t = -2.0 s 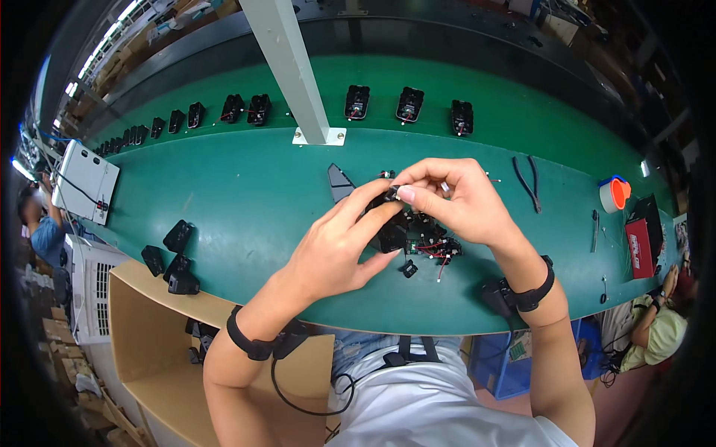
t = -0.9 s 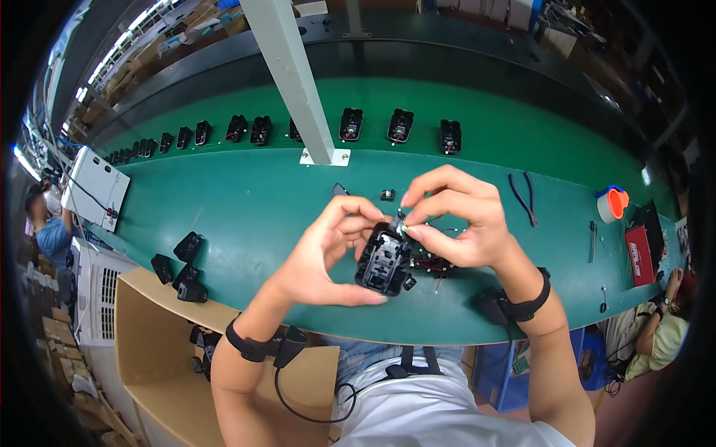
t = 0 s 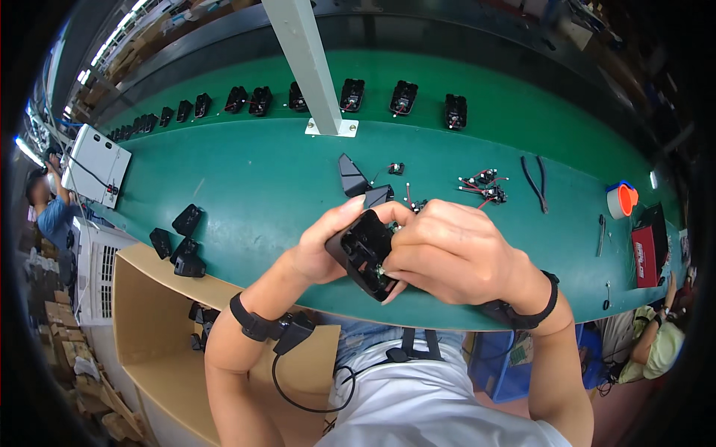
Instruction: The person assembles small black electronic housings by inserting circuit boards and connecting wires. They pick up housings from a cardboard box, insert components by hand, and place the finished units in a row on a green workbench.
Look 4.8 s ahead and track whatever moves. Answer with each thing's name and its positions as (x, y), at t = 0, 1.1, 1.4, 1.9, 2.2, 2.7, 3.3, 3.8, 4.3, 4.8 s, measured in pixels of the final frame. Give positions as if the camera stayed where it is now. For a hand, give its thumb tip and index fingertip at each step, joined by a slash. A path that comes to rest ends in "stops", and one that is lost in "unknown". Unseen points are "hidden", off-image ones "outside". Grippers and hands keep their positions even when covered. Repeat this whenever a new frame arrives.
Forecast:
black plastic housing: (365, 254) (320, 209) (311, 170) (347, 170) (300, 167) (305, 188) (488, 114) (480, 108) stops
black plastic housing: (189, 266) (189, 266) (189, 266) (189, 266) (189, 266) (189, 266) (192, 262) (203, 233) (393, 197) (379, 214)
small wired circuit board: (383, 272) (390, 219) (393, 211) hidden hidden hidden hidden hidden hidden hidden
small wired circuit board: (396, 169) (396, 169) (396, 169) (396, 169) (396, 169) (396, 169) (396, 169) (408, 158) (426, 192) (407, 210)
left hand: (350, 186)/(411, 224) (333, 158)/(391, 171) (361, 178)/(374, 162) (368, 183)/(381, 170) (351, 167)/(363, 168) (356, 177)/(354, 193) (192, 271)/(174, 252) (220, 249)/(206, 240) (401, 226)/(398, 185) (378, 245)/(387, 182)
right hand: (394, 277)/(400, 257) (403, 228)/(404, 218) (414, 217)/(417, 211) (406, 221)/(403, 209) (396, 230)/(383, 200) (401, 203)/(391, 188) (488, 123)/(481, 109) (403, 165)/(401, 160) (432, 179)/(427, 172) (415, 211)/(417, 196)

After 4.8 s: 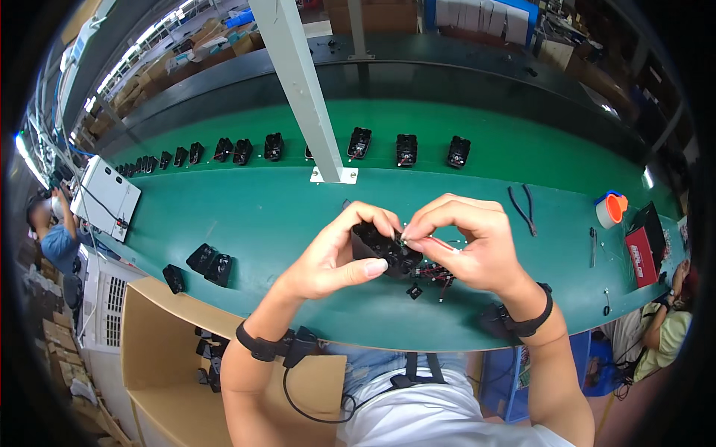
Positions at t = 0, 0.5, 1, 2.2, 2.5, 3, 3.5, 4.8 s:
black plastic housing: (383, 248) (388, 237) (395, 234) (473, 146) (489, 155) (468, 152) stops
black plastic housing: (219, 269) (219, 269) (219, 269) (219, 269) (218, 262) (258, 240) (392, 237) (390, 256)
small wired circuit board: (404, 239) (395, 265) hidden hidden hidden hidden hidden hidden
small wired circuit board: hidden hidden hidden hidden hidden (477, 206) (455, 189) (413, 273)
left hand: (383, 275)/(388, 222) (371, 262)/(389, 205) (383, 244)/(387, 200) (249, 224)/(233, 207) (224, 272)/(203, 250) (261, 256)/(253, 223) (403, 251)/(402, 216) (394, 260)/(414, 226)
right hand: (413, 245)/(413, 232) (413, 265)/(412, 261) (409, 261)/(406, 246) (468, 164)/(471, 146) (485, 167)/(486, 155) (477, 211)/(478, 202) (453, 190)/(453, 188) (429, 270)/(424, 264)

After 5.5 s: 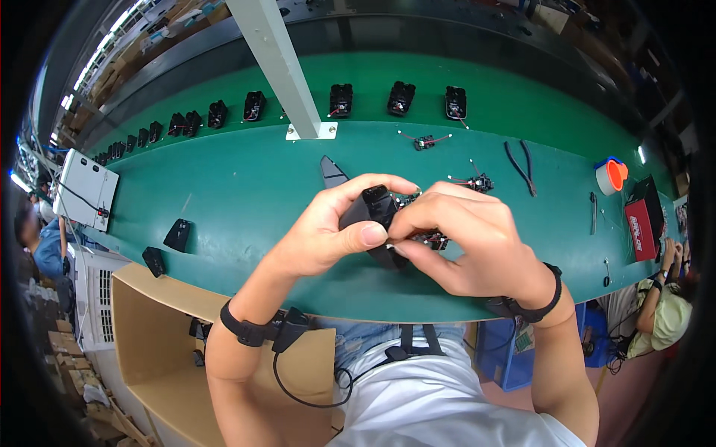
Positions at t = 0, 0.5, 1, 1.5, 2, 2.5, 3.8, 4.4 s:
black plastic housing: (377, 225) (357, 204) (349, 212) (449, 110) (484, 109) (466, 105) stops
black plastic housing: (178, 235) (178, 235) (178, 235) (178, 235) (180, 231) (350, 181) (371, 185) (371, 205)
small wired circuit board: (424, 142) (424, 142) (424, 142) (424, 142) (424, 142) (425, 143) (388, 174) (389, 215)
left hand: (388, 232)/(408, 189) (350, 171)/(380, 155) (362, 157)/(385, 165) (256, 175)/(256, 162) (186, 247)/(175, 219) (347, 201)/(357, 153) (382, 214)/(373, 164) (367, 234)/(388, 167)
right hand: (406, 243)/(402, 231) (402, 230)/(390, 202) (389, 242)/(377, 213) (453, 143)/(451, 122) (478, 119)/(475, 106) (420, 149)/(420, 137) (403, 179)/(393, 163) (405, 225)/(396, 212)

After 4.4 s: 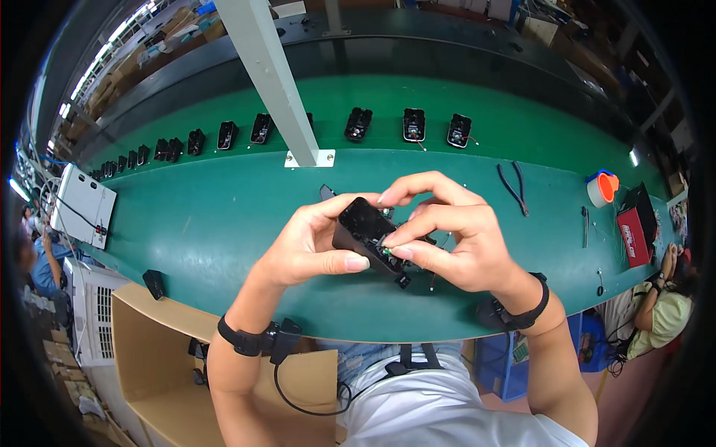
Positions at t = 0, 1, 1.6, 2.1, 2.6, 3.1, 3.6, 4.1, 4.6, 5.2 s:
black plastic housing: (369, 236) (360, 231) (362, 237) (488, 130) (475, 128) stops
black plastic housing: (154, 284) (154, 284) (154, 284) (167, 265) (240, 231) (388, 246) (364, 223) (356, 217) (375, 231) (379, 215)
small wired circuit board: hidden hidden hidden (464, 199) (460, 199) (438, 176) (394, 202) (386, 215) (390, 200) (385, 225)
left hand: (365, 264)/(384, 197) (367, 206)/(332, 221) (359, 203)/(332, 218) (177, 262)/(159, 253) (255, 236)/(243, 210) (401, 254)/(405, 226) (384, 220)/(381, 200) (372, 227)/(377, 202) (390, 239)/(382, 197) (394, 247)/(371, 168)
right hand: (402, 254)/(393, 243) (395, 233)/(371, 229) (390, 236)/(371, 229) (487, 147)/(483, 134) (463, 222)/(462, 191) (443, 190)/(451, 184) (396, 222)/(394, 203) (391, 230)/(391, 211) (398, 209)/(396, 200) (395, 236)/(394, 222)

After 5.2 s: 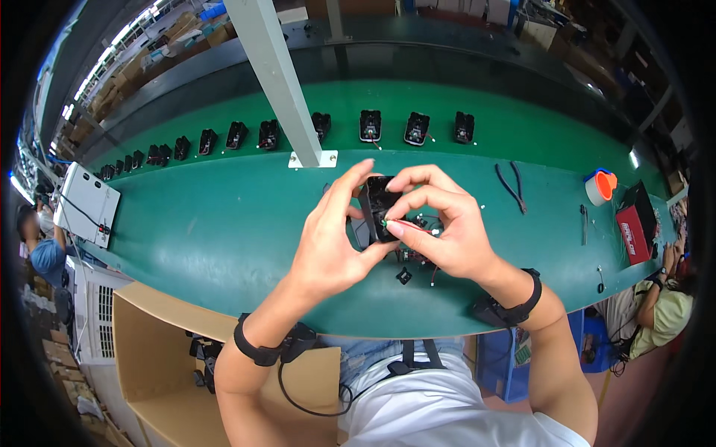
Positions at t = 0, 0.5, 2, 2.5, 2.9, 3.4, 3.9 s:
black plastic housing: (379, 208) (379, 205) (488, 125) (470, 130) stops
large open cardboard box: (201, 363) (201, 363) (201, 363) (201, 363) (201, 395) (192, 387) (139, 409)
heap of black plastic housings: (204, 358) (204, 358) (204, 358) (204, 358) (214, 398) (225, 392) (175, 423)
left hand: (395, 242)/(371, 164) (391, 238)/(373, 165) (226, 262)/(223, 240) outside (237, 442)/(246, 435) (270, 436)/(277, 429) outside
right hand: (396, 229)/(394, 216) (395, 231)/(397, 218) (479, 143)/(480, 132) (487, 113)/(473, 91) (283, 433)/(248, 423) (272, 431)/(265, 421) (249, 426)/(231, 412)

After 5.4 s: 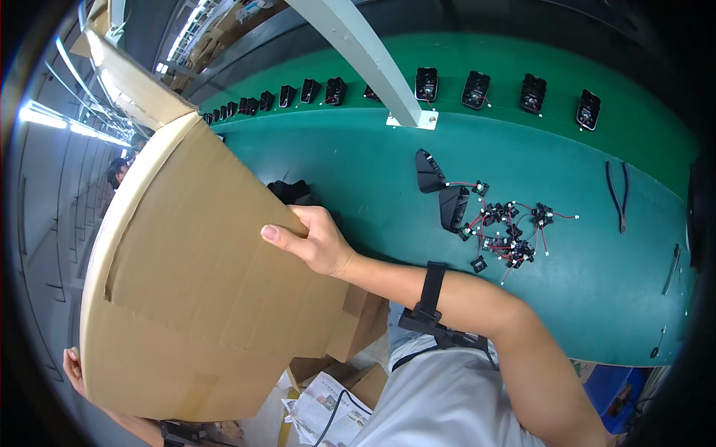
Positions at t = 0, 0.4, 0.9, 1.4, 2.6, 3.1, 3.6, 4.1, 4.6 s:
black plastic housing: hidden hidden (343, 244) (343, 244) (343, 244) (343, 244) (343, 244) (342, 242) (474, 149)
small wired circuit board: (541, 215) (541, 215) (541, 215) (541, 215) (541, 215) (541, 215) (541, 215) (511, 201) (523, 177)
large open cardboard box: (207, 279) (209, 289) (217, 316) (243, 322) (264, 300) stops
heap of black plastic housings: (289, 192) (296, 177) (292, 189) stops
left hand: (72, 358)/(70, 347) (85, 372)/(85, 360) (204, 416)/(202, 410) (291, 394)/(292, 389) (343, 366)/(346, 362) (388, 372)/(395, 370) (356, 279)/(341, 256) (348, 243)/(332, 221) (457, 114)/(490, 119)
right hand: (263, 231)/(278, 243) (259, 241)/(274, 247) (253, 340)/(272, 309) (278, 373)/(284, 340) (314, 358)/(306, 342) (349, 295)/(343, 286) (518, 220)/(515, 204) (516, 213)/(512, 189) (519, 191)/(519, 170)

